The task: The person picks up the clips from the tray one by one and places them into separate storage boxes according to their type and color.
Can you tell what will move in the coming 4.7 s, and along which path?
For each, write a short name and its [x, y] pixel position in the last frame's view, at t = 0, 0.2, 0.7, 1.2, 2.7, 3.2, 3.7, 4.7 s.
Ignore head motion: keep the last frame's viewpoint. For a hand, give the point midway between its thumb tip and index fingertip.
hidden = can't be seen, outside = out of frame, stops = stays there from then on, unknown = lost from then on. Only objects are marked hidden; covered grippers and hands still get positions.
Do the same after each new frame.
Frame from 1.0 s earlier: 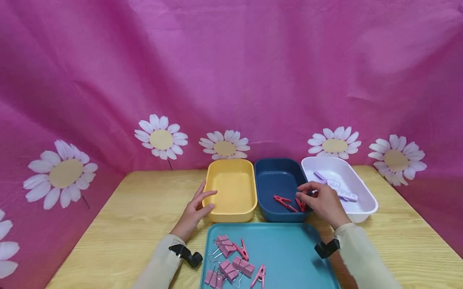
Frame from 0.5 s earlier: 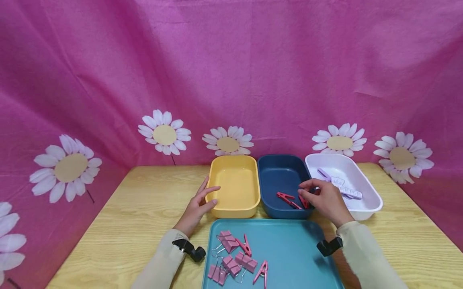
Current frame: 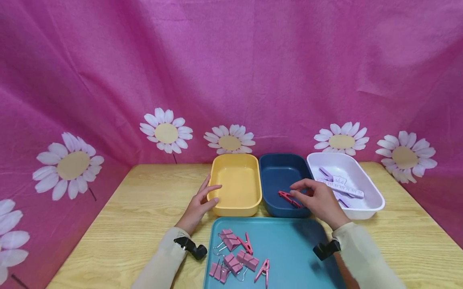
right hand: [291, 189] [286, 192] [271, 202] [259, 215] [249, 235] [249, 237] [248, 237] [252, 237]

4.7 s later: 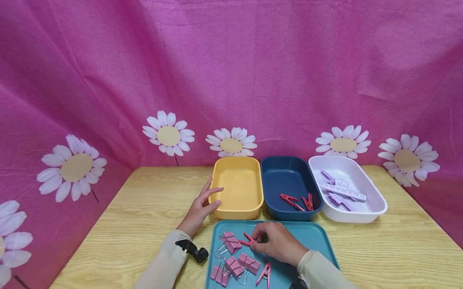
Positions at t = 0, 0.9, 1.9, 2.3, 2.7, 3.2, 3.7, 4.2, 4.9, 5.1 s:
red clothespin: [249, 242] [250, 241] [255, 229] [260, 223] [265, 216] [271, 209] [279, 203] [283, 201] [283, 207] [282, 203]
right hand: [253, 239] [256, 240] [261, 230] [264, 224] [269, 216] [275, 211] [283, 204] stops

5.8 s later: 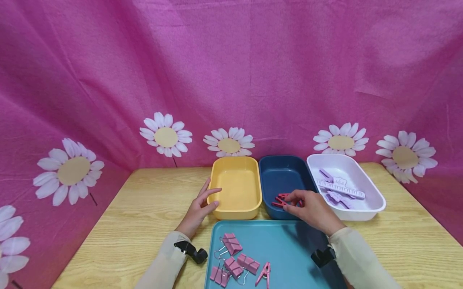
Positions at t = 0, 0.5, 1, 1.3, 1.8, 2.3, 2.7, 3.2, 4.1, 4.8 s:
red clothespin: [265, 273] [265, 273] [265, 273] [265, 273] [265, 273] [265, 273] [265, 273] [264, 274] [264, 269] [271, 254]
right hand: [284, 201] [276, 204] [266, 226] [265, 241] [266, 258] [266, 263] [266, 265] [265, 264] [266, 260] [275, 246]

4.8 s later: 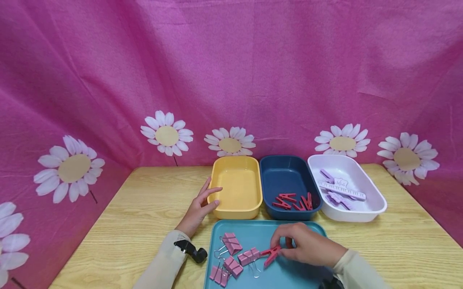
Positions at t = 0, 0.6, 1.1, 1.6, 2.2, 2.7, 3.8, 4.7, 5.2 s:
red clothespin: [271, 254] [279, 235] [284, 218] [291, 210] [297, 205] [301, 204] stops
right hand: [275, 246] [282, 230] [289, 215] [295, 206] [302, 203] [305, 200] [306, 200] [284, 217] [271, 231]

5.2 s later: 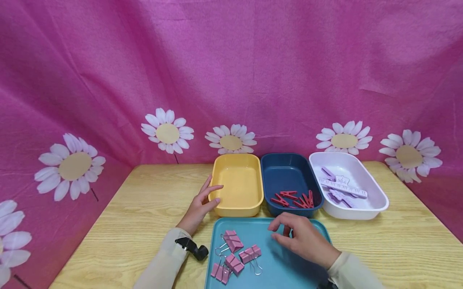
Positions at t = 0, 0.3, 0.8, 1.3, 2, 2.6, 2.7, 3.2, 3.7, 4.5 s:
pink binder clip: [250, 254] [250, 254] [250, 254] [253, 256] [255, 255] [257, 246] [258, 243] [261, 232] [263, 230] [278, 208]
right hand: [272, 229] [265, 243] [258, 255] [259, 257] [260, 256] [262, 247] [263, 245] [268, 236] [270, 229] [287, 211]

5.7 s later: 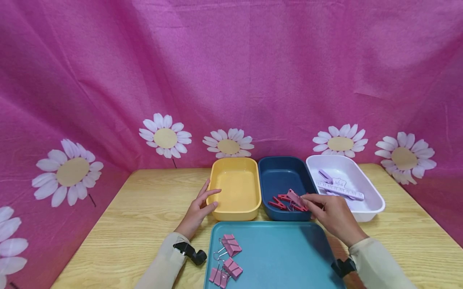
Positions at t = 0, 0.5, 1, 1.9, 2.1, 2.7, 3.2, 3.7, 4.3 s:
right hand: [302, 198] [302, 201] [301, 203] [299, 203] [296, 206] [271, 223] [252, 227] [231, 248] [228, 263]

